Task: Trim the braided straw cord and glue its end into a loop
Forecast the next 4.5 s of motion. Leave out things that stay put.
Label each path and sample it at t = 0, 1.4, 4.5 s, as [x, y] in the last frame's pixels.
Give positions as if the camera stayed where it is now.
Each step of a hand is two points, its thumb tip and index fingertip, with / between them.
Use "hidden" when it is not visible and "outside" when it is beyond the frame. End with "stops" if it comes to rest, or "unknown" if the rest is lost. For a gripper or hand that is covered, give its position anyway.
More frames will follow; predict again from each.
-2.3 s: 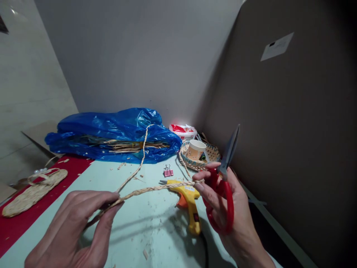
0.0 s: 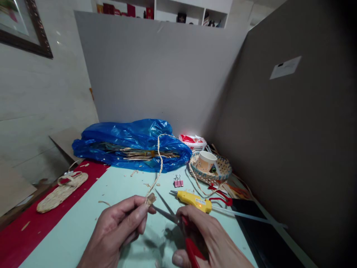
red-handled scissors: [182, 225] [179, 242] [210, 190]
braided straw cord: [158, 174] [157, 180] [93, 160]
left hand: [152, 203]/[153, 209] [164, 220]/[166, 239] outside
right hand: [175, 259]/[179, 231] [190, 267]/[192, 266] [109, 210]/[118, 190]

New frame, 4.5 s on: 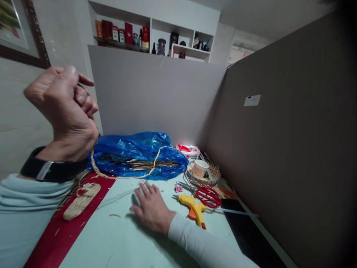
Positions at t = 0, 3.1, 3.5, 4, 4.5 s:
braided straw cord: [131, 177] [160, 178] [173, 166] [174, 166] [175, 169]
left hand: [74, 70]/[87, 84] [173, 191]/[172, 195] [182, 182]/[178, 197] [182, 178]/[175, 193] [186, 180]/[180, 195]

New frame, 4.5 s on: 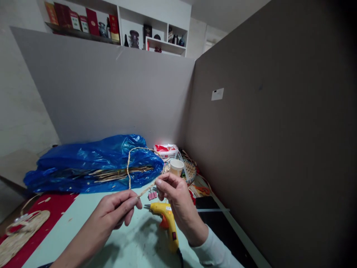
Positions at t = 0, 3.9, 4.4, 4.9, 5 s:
braided straw cord: [130, 182] [101, 150] [76, 168] [82, 162] [81, 160]
right hand: [156, 181]/[158, 185] [132, 168]/[131, 182] [154, 209]/[141, 215] [134, 242]/[124, 240] [131, 237]/[127, 235]

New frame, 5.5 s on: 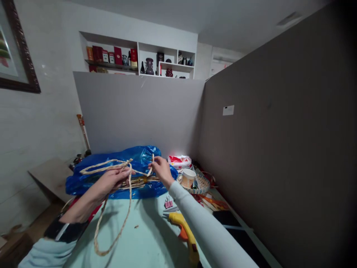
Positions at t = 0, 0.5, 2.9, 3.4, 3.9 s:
braided straw cord: [130, 179] [122, 185] [134, 194] [132, 193] [130, 195]
left hand: [133, 174]/[134, 172] [141, 209]/[142, 208] [170, 197]/[172, 202] [165, 194]/[168, 195] [152, 203]/[153, 204]
right hand: [146, 165]/[147, 162] [138, 202]/[140, 198] unknown

